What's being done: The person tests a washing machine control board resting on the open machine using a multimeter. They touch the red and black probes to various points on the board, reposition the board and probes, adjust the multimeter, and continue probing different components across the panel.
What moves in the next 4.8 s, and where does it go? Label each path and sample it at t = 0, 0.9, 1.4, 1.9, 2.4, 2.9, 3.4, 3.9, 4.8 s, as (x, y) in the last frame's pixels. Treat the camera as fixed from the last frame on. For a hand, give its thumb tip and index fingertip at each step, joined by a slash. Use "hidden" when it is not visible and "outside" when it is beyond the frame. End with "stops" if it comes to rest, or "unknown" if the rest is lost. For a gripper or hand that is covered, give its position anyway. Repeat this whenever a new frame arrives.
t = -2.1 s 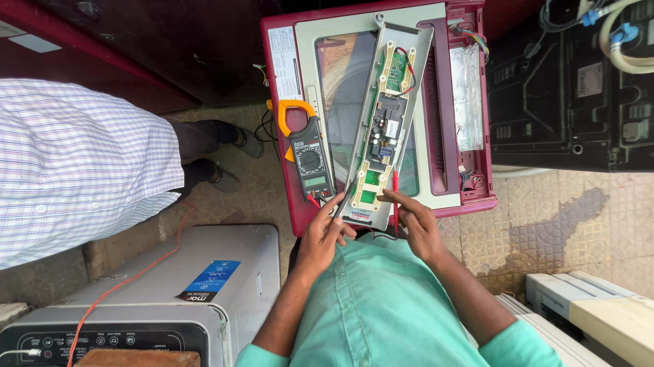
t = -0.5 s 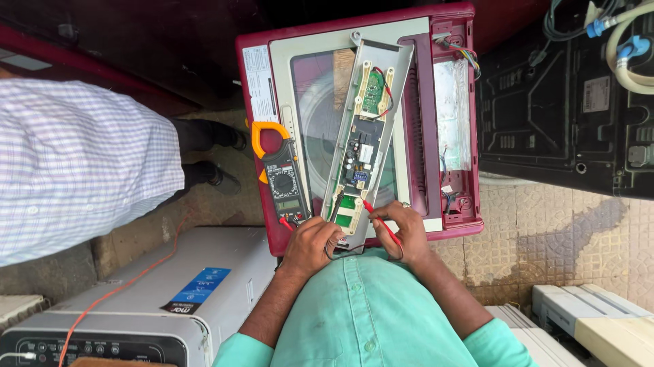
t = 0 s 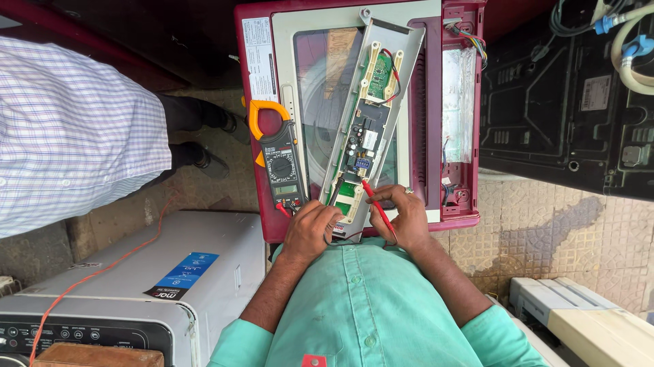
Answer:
red multimeter probe: (377, 205) (364, 192) (363, 189) (363, 188) (363, 188) (363, 188) (362, 188) (363, 190) (367, 191)
right hand: (373, 209)/(374, 199) (364, 213)/(361, 200) stops

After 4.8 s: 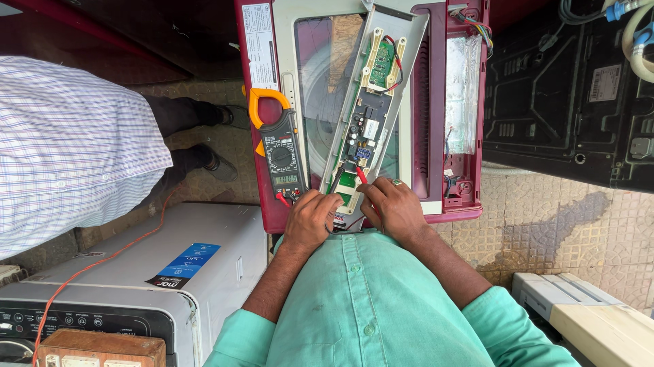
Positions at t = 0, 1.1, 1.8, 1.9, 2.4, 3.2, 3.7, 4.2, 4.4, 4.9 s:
red multimeter probe: (364, 180) (363, 179) (387, 202) (408, 199) (417, 172) (380, 152) (382, 144) (375, 144) (372, 143) (378, 139)
black multimeter probe: (335, 180) (335, 180) (328, 187) (326, 183) (346, 149) (346, 144) (347, 144) (346, 143) stops
left hand: (340, 202)/(337, 201) (339, 203)/(337, 200) (341, 214)/(339, 205) (340, 212)/(339, 202) (354, 168)/(355, 166) (350, 159)/(349, 158) stops
right hand: (365, 204)/(362, 190) (364, 202)/(361, 189) (383, 210)/(378, 199) (405, 202)/(398, 191) (412, 171)/(422, 163) (375, 155)/(383, 149) (375, 144)/(384, 140) (367, 145)/(378, 141) (365, 146)/(375, 141) (370, 142)/(379, 135)

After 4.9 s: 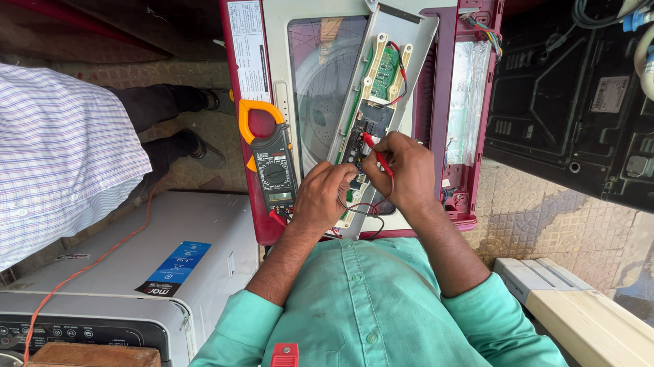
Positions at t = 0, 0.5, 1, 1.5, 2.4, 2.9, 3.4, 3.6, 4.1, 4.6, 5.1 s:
red multimeter probe: (379, 154) (402, 121) (392, 122) (396, 116) stops
right hand: (371, 157)/(381, 150) (392, 120)/(395, 116) (385, 121)/(389, 118) (389, 114)/(395, 113) stops

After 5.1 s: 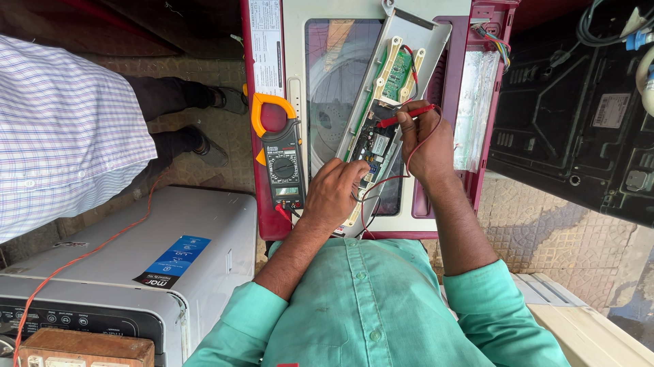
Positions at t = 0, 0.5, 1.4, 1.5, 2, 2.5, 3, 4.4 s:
red multimeter probe: (406, 115) (407, 115) (407, 114) (407, 115) (407, 115) (406, 116) (407, 115) (428, 139)
black multimeter probe: (359, 151) (359, 151) (359, 151) (359, 152) (359, 152) (358, 152) (360, 152) (362, 164)
left hand: (363, 172)/(363, 168) (364, 171)/(364, 169) (365, 172)/(364, 169) (365, 172)/(364, 169) (365, 172)/(364, 169) (365, 172)/(364, 169) (364, 173)/(364, 169) (364, 189)/(371, 174)
right hand: (400, 111)/(405, 113) (400, 112)/(405, 113) (401, 111)/(404, 113) (401, 111)/(404, 112) (401, 111)/(405, 113) (401, 112)/(405, 112) (402, 112)/(405, 113) (420, 136)/(420, 133)

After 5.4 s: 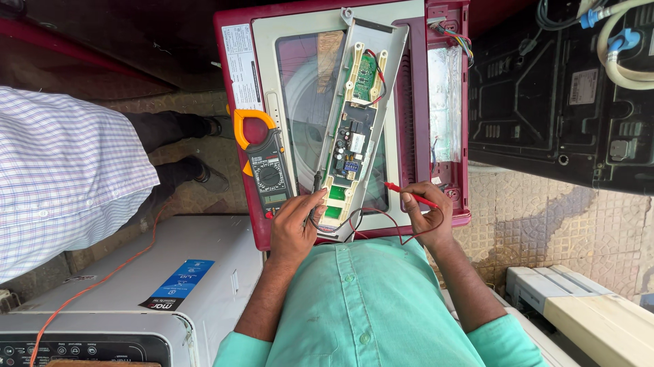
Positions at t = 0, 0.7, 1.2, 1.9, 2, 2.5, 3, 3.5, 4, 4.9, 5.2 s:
red multimeter probe: (412, 196) (403, 144) (394, 131) (393, 127) (394, 125) (390, 122) (391, 122) (392, 121) (392, 121) (403, 123) (403, 123)
black multimeter probe: (316, 192) (328, 147) (330, 138) (329, 139) (330, 138) (330, 138) (330, 137) (328, 138) (328, 138) (345, 136) (345, 136)
left hand: (324, 207)/(323, 189) (331, 151)/(331, 136) (328, 134)/(331, 119) (327, 130)/(332, 116) (327, 130)/(332, 116) (329, 129)/(333, 116) (330, 129)/(333, 116) (329, 130)/(334, 117) (330, 129)/(335, 116) (349, 131)/(352, 118) unknown
right hand: (404, 192)/(405, 192) (409, 138)/(399, 131) (399, 119)/(387, 115) (399, 109)/(384, 111) (400, 108)/(385, 109) (395, 103)/(379, 106) (395, 104)/(380, 107) (395, 103)/(380, 107) (396, 103)/(380, 107) (412, 103)/(397, 103) (412, 103)/(397, 103)

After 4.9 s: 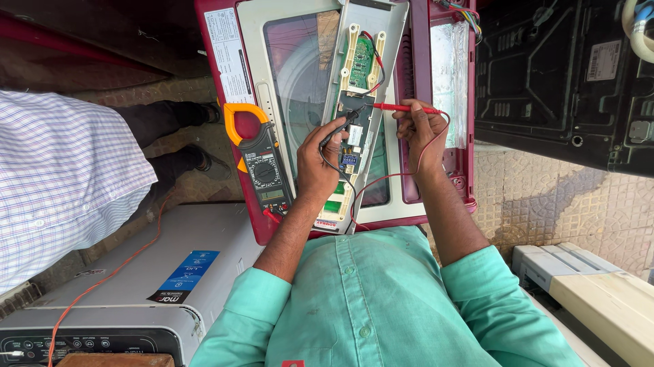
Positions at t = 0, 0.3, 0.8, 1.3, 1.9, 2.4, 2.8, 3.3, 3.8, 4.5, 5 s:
red multimeter probe: (405, 108) (404, 108) (405, 108) (405, 108) (406, 108) (422, 132) (404, 186) (410, 190) (397, 204) (393, 202) (408, 196)
black multimeter probe: (341, 125) (341, 125) (341, 126) (340, 126) (339, 128) (316, 158) (315, 194) (289, 197) (353, 221) (407, 213) (425, 204)
right hand: (413, 86)/(398, 86) (414, 86)/(398, 86) (412, 86)/(397, 87) (412, 86)/(396, 88) (412, 86)/(397, 87) (429, 123)/(422, 115) (401, 192)/(399, 182) (421, 214)/(406, 194) (404, 224)/(394, 206) (399, 223)/(387, 203) (417, 213)/(407, 191)

